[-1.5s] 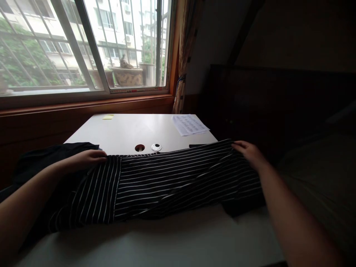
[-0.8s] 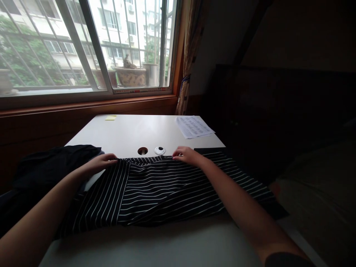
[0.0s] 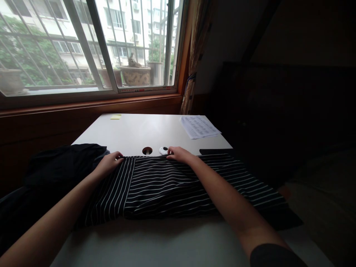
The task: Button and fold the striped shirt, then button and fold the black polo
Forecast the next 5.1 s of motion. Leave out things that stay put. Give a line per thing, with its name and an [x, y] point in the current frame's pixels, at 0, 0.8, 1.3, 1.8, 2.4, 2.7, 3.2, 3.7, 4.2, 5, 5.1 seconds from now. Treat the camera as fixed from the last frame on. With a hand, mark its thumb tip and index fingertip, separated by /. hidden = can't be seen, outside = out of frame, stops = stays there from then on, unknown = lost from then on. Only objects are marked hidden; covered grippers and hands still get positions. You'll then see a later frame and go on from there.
black striped shirt: [172, 187] [174, 188] [170, 202] [166, 218] [168, 215] [169, 215] [170, 211] [168, 205] [168, 205] [159, 201] [163, 201]
left hand: [125, 159]/[124, 158] [86, 235]/[100, 216] unknown
right hand: [167, 158]/[168, 155] [221, 211]/[220, 206] [233, 234]/[227, 237] [227, 169]/[222, 167] [227, 166]/[225, 166] [236, 163]/[233, 162] [222, 162]/[221, 160] [242, 170]/[241, 170] [252, 195]/[254, 192] [247, 190]/[246, 183] [247, 190]/[246, 184]

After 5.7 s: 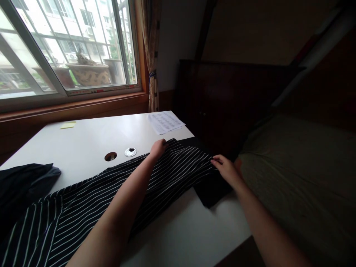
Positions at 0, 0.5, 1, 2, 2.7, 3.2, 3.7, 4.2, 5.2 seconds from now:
black striped shirt: [114, 194] [115, 192] [137, 200] [134, 197] [133, 199] [136, 205] [136, 227] [140, 226] [137, 223]
right hand: [211, 160]/[211, 160] [216, 167]/[215, 165] [205, 164]/[200, 159] [190, 167]/[189, 156] [198, 165]/[202, 163] [210, 173]/[212, 174] [201, 164]/[201, 159] [180, 160]/[179, 158] [178, 150]/[177, 150]

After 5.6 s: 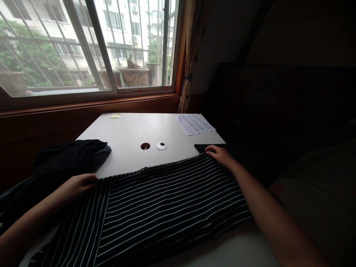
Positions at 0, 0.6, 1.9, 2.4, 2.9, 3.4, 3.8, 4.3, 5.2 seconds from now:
left hand: [97, 184]/[98, 183] [143, 200]/[149, 182] [106, 194]/[107, 178] [95, 187]/[95, 185] [93, 190]/[89, 191] [150, 193]/[151, 175] [167, 193]/[164, 176] [167, 194]/[167, 177] [105, 197]/[106, 180]
right hand: [208, 152]/[205, 151] [187, 165]/[181, 157] [210, 165]/[207, 156] [210, 165]/[207, 157] [210, 165]/[207, 158] [205, 165]/[203, 156] [173, 182]/[171, 168] [200, 165]/[197, 156] [207, 161]/[205, 155]

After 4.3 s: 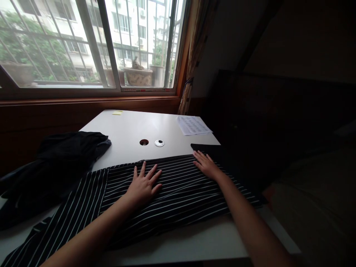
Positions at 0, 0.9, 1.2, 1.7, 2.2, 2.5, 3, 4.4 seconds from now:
black striped shirt: [162, 196] [161, 195] [162, 196] [162, 193] [167, 184] [166, 184] [166, 184] [161, 192]
left hand: [162, 185]/[162, 171] [104, 184]/[105, 169] [107, 229]/[116, 201] [114, 221]/[126, 203] [124, 199]/[132, 183] [107, 195]/[112, 180] [74, 198]/[72, 186] [58, 206]/[58, 200]
right hand: [194, 162]/[192, 154] [202, 159]/[200, 154] [207, 160]/[210, 156] [215, 166]/[218, 168] [223, 165]/[226, 167] [223, 166]/[227, 165] [224, 165]/[228, 164] unknown

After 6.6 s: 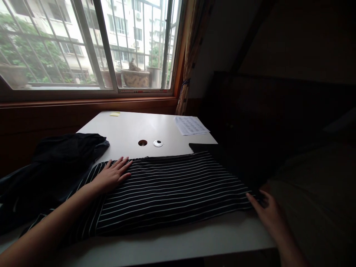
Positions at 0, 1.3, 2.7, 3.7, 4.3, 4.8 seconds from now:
black striped shirt: [159, 193] [126, 194] [158, 184] [160, 181] [151, 182] [149, 187]
left hand: [130, 174]/[133, 162] [84, 204]/[92, 188] [142, 168]/[145, 164] [164, 149]/[163, 148] [146, 134]/[146, 132] [129, 162]/[129, 160]

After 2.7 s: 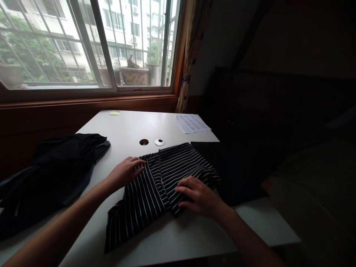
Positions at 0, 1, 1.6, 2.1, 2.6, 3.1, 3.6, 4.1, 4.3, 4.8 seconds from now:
black striped shirt: [161, 184] [163, 181] [155, 184] [152, 187] [152, 186] [155, 188] stops
left hand: [144, 168]/[147, 164] [166, 148]/[165, 147] [148, 134]/[147, 132] [131, 162]/[130, 160] [160, 204]/[166, 186] [161, 234]/[173, 207] [162, 247]/[170, 212] [165, 241]/[174, 209] [160, 246]/[170, 212] [156, 254]/[170, 218]
right hand: [182, 201]/[177, 188] [182, 194]/[177, 192] [159, 185]/[157, 183] [111, 258]/[122, 243] [193, 200]/[184, 183] [211, 192]/[195, 186] [206, 203]/[196, 191] [172, 192]/[166, 176] [172, 190]/[168, 174] [175, 189]/[170, 173]

